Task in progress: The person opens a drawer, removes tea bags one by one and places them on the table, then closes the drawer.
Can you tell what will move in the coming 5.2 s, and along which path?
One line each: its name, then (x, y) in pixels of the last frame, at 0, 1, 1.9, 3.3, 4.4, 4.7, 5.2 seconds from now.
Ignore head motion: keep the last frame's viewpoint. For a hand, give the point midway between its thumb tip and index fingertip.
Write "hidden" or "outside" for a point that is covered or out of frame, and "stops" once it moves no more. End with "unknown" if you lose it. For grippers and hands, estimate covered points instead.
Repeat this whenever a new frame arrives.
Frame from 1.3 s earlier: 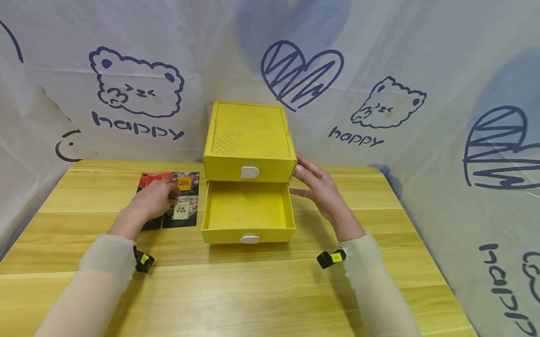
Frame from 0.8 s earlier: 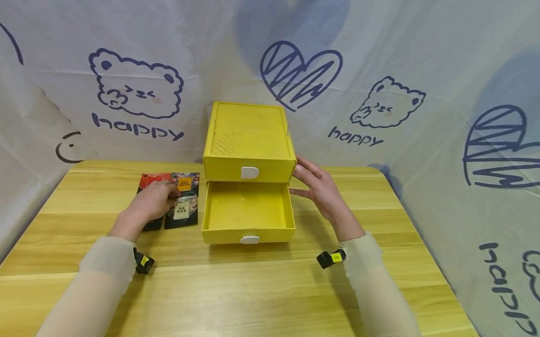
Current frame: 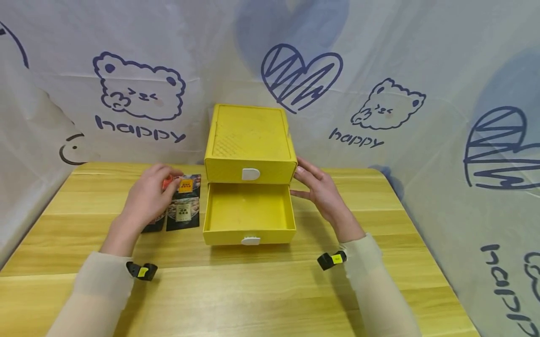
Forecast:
yellow drawer with white handle: (250, 216) (250, 216) (250, 216) (249, 215) (248, 210) (248, 207) (249, 201)
left hand: (185, 178) (227, 194) (257, 233) (254, 237) (252, 227) (252, 221) (253, 211)

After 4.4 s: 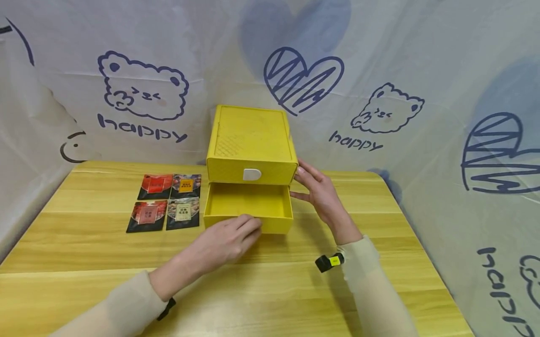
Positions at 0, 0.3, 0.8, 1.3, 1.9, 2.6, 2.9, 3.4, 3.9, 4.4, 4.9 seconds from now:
yellow drawer with white handle: (249, 210) (249, 207) (250, 202) (250, 196) stops
left hand: (253, 227) (253, 221) (254, 211) (254, 204) (257, 199) (255, 195) (255, 195) (257, 203) (257, 215) (252, 214) (251, 212)

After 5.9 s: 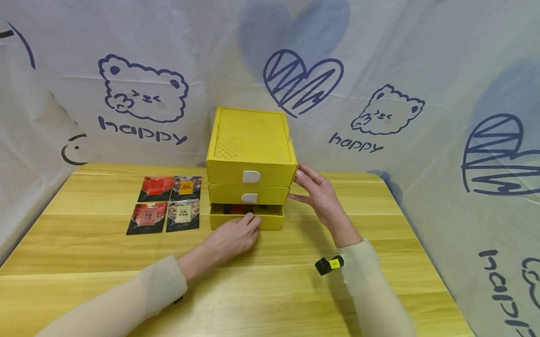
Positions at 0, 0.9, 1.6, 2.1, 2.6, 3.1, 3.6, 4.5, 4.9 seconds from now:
yellow drawer with white handle: (247, 217) (247, 225) (246, 234) (246, 239) stops
bright red and black tea bag: (239, 211) (239, 211) (239, 211) (239, 211) (239, 211) (239, 211) (239, 211) (236, 249) (237, 248)
left hand: (250, 224) (248, 239) (248, 257) (251, 270) (256, 275) (259, 245) (244, 210) (237, 233) (237, 240)

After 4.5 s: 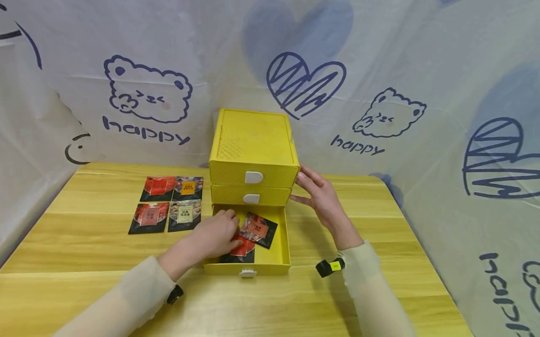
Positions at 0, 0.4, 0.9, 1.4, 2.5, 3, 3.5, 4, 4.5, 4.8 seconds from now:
bright red and black tea bag: (240, 248) (241, 248) (240, 248) (240, 246) (240, 243) (239, 237) (225, 224) (199, 221) (171, 226) (154, 235)
left hand: (238, 233) (238, 240) (240, 240) (241, 238) (239, 234) (235, 227) (222, 211) (197, 207) (170, 211) (156, 218)

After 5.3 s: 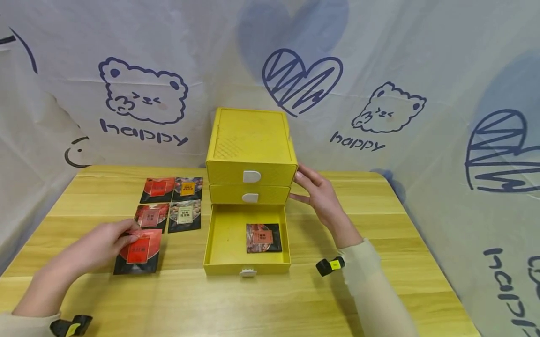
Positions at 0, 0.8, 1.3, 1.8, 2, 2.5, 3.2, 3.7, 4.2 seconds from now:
left hand: (144, 233) (147, 239) (145, 238) (143, 234) (143, 233) (145, 220) (171, 205) (200, 201) (232, 201)

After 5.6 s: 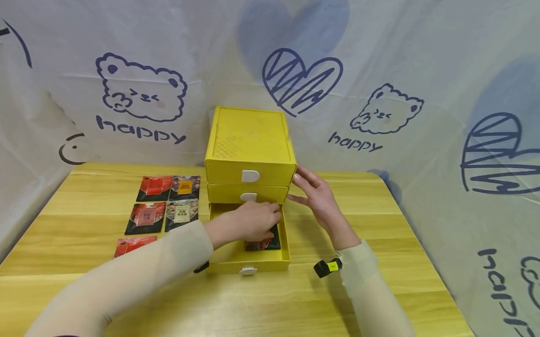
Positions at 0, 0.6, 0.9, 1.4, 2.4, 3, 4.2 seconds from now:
black tea bag with salmon label: (262, 239) (263, 237) (262, 238) (263, 239) (257, 237) (258, 229) (222, 208)
left hand: (272, 226) (271, 227) (268, 229) (268, 229) (267, 227) (268, 222) (224, 203)

